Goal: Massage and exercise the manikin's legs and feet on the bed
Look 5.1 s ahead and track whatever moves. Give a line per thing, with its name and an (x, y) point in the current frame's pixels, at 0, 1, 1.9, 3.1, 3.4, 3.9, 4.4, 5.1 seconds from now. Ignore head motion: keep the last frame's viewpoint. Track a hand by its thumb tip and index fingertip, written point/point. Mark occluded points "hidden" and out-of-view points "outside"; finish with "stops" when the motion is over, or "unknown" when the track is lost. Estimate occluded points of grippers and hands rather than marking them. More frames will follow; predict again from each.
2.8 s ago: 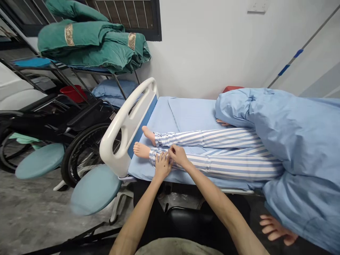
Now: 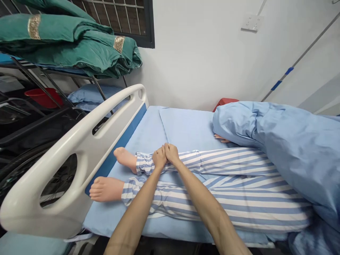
left hand: (163, 147)/(166, 153) (205, 141)/(206, 150) (158, 145)/(158, 152) (191, 142)/(191, 150) (216, 140)/(219, 147) (224, 142)/(226, 149) (155, 148)/(154, 155) (171, 142)/(171, 149)
right hand: (165, 143)/(165, 151) (215, 144)/(213, 149) (212, 138)/(212, 147) (203, 140)/(203, 148) (224, 139)/(220, 147) (249, 137)/(244, 145) (168, 144)/(170, 154) (178, 142)/(179, 151)

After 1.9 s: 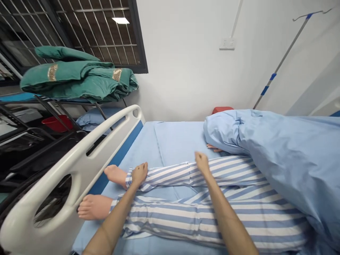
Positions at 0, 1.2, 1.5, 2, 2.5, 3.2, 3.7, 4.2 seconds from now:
left hand: (147, 160)/(147, 168) (178, 155)/(178, 163) (203, 151)/(205, 158) (210, 153)/(213, 159) (144, 164)/(143, 171) (159, 156)/(159, 164) (173, 155)/(173, 162) (193, 154)/(192, 162)
right hand: (196, 150)/(197, 159) (188, 152)/(189, 161) (208, 150)/(206, 158) (233, 145)/(231, 154) (154, 159)/(157, 169) (164, 156)/(166, 165) (181, 152)/(181, 161) (198, 152)/(199, 161)

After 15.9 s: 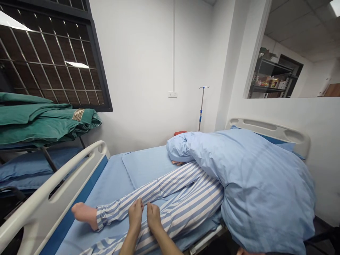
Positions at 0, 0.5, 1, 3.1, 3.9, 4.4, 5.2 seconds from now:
right hand: (151, 202)/(144, 214) (146, 202)/(144, 213) (151, 201)/(147, 215) (161, 196)/(160, 209) (164, 199)/(161, 210) (167, 195)/(165, 206) (169, 198)/(167, 207)

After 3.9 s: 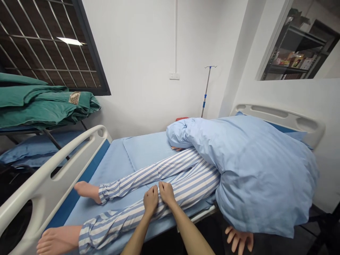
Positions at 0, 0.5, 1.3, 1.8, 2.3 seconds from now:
left hand: (155, 187)/(159, 193) (159, 177)/(161, 186) (162, 187)/(165, 190) (169, 178)/(169, 186) (166, 184)/(169, 190)
right hand: (160, 182)/(158, 191) (163, 178)/(162, 189) (166, 182)/(163, 188) (171, 177)/(165, 184) (169, 177)/(168, 188)

